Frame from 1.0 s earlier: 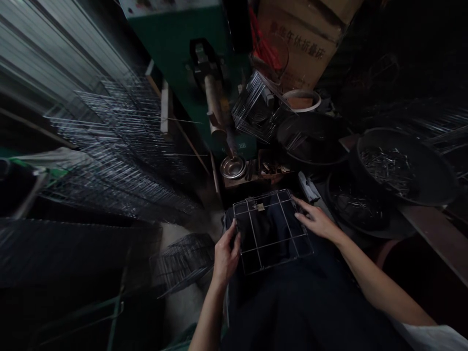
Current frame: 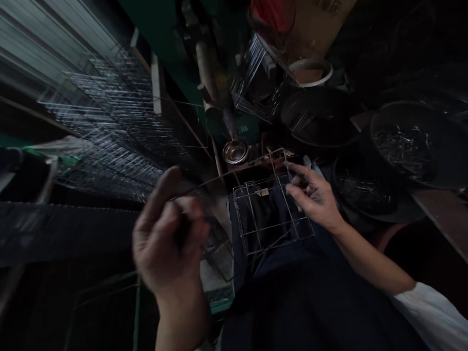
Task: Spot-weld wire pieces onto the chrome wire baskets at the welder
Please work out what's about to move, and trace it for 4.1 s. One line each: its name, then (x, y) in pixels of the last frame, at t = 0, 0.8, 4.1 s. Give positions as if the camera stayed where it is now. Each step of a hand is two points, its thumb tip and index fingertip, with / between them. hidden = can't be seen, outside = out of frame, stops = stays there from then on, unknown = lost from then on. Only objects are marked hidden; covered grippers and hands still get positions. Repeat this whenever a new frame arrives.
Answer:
bent wire grid panel: (245, 210) (274, 217) (277, 220)
left hand: (181, 202)/(177, 174) (238, 205)/(237, 195) (235, 207)/(231, 200)
right hand: (288, 187)/(287, 162) (297, 192)/(291, 176) (308, 199)/(303, 189)

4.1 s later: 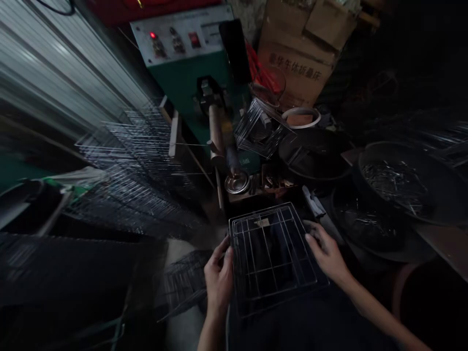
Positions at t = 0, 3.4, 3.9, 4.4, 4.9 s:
chrome wire basket: (275, 257) hidden hidden (268, 232) (265, 234)
handful of short wire pieces: hidden (402, 188) (394, 195) (417, 200) (416, 188)
right hand: (306, 235)/(300, 224) (395, 187)/(397, 189) (378, 193)/(384, 195) (404, 191)/(403, 197) (400, 184)/(404, 189)

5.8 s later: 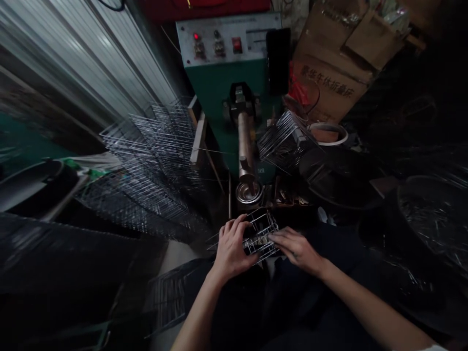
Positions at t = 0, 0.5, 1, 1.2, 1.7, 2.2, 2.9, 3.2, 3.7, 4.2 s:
chrome wire basket: (256, 237) (248, 230) (242, 226) (243, 225) (243, 225) (243, 218) (241, 207) (242, 204) (234, 212) (279, 218)
handful of short wire pieces: (269, 238) (263, 231) (260, 219) (259, 217) (270, 218) (267, 212) (265, 202) (280, 207) (270, 228) (265, 231)
left hand: (255, 252)/(252, 227) (248, 245)/(246, 221) (243, 232)/(241, 208) (243, 230)/(240, 206) (244, 222)/(240, 200) (243, 214)/(240, 195) (241, 204)/(239, 184) (223, 216)/(206, 184) (221, 231)/(207, 208) (264, 237)/(254, 217)
right hand: (277, 247)/(266, 236) (271, 239)/(262, 232) (263, 224)/(255, 219) (261, 223)/(253, 216) (260, 215)/(253, 210) (258, 208)/(253, 203) (257, 197)/(257, 200) (280, 205)/(279, 206) (268, 230)/(273, 232) (266, 236)/(260, 234)

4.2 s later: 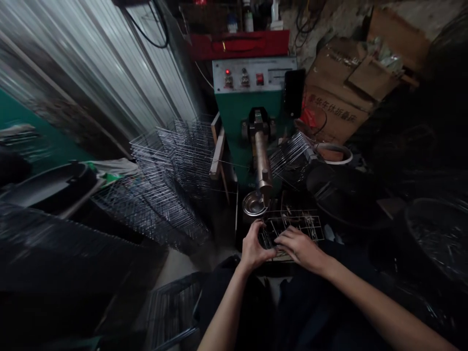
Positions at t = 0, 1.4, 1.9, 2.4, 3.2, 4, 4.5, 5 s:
chrome wire basket: (291, 230) (289, 217) (284, 209) (281, 207) (273, 208) (258, 230) (296, 234) (295, 224)
handful of short wire pieces: (278, 242) hidden hidden hidden (289, 205) (299, 236) hidden hidden
right hand: (279, 247)/(273, 244) (280, 231)/(268, 228) (273, 218)/(268, 218) (273, 210)/(276, 210) (288, 207)/(286, 206) (297, 235)/(300, 238) (282, 247)/(277, 243) (286, 240)/(275, 235)

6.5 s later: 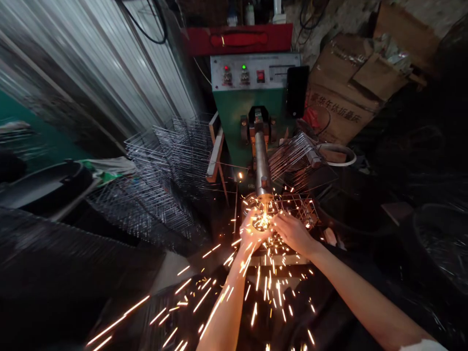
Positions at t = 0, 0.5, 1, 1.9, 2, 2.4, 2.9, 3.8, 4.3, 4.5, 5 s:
chrome wire basket: (285, 214) (284, 213) (281, 214) (273, 215) (273, 216) (275, 217) (277, 246) (293, 222) (291, 220) (289, 216) (284, 212)
handful of short wire pieces: hidden hidden hidden hidden (295, 216) (305, 230) (268, 273) (276, 235) hidden hidden hidden
right hand: (273, 225)/(269, 226) (271, 219)/(274, 217) (273, 215)/(273, 216) (278, 212)/(278, 213) (294, 218)/(292, 219) (301, 234)/(305, 228) (272, 276)/(268, 277) (283, 243)/(270, 238) (281, 239)/(268, 236) (277, 230)/(269, 226) (273, 219)/(275, 215)

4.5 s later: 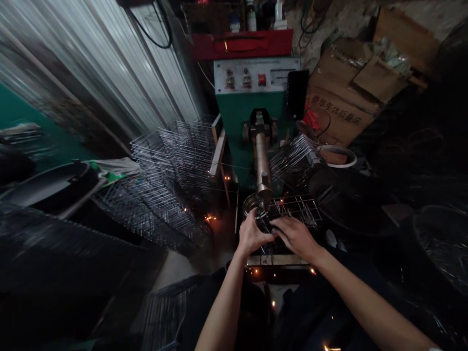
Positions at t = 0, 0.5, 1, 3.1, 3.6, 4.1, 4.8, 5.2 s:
chrome wire basket: (289, 216) (284, 213) (281, 211) (267, 218) (273, 217) (278, 222) (271, 240) (271, 238)
small metal wire piece: hidden hidden hidden hidden hidden (393, 280) (278, 240) (279, 239)
left hand: (273, 236)/(260, 208) (272, 227)/(258, 204) (271, 223)/(256, 199) (234, 234)/(229, 230) (263, 234)/(243, 205) (266, 232)/(257, 202) (258, 265)/(241, 231) (258, 265)/(241, 230)
right hand: (277, 230)/(269, 225) (273, 219)/(275, 215) (274, 215)/(278, 217) unknown

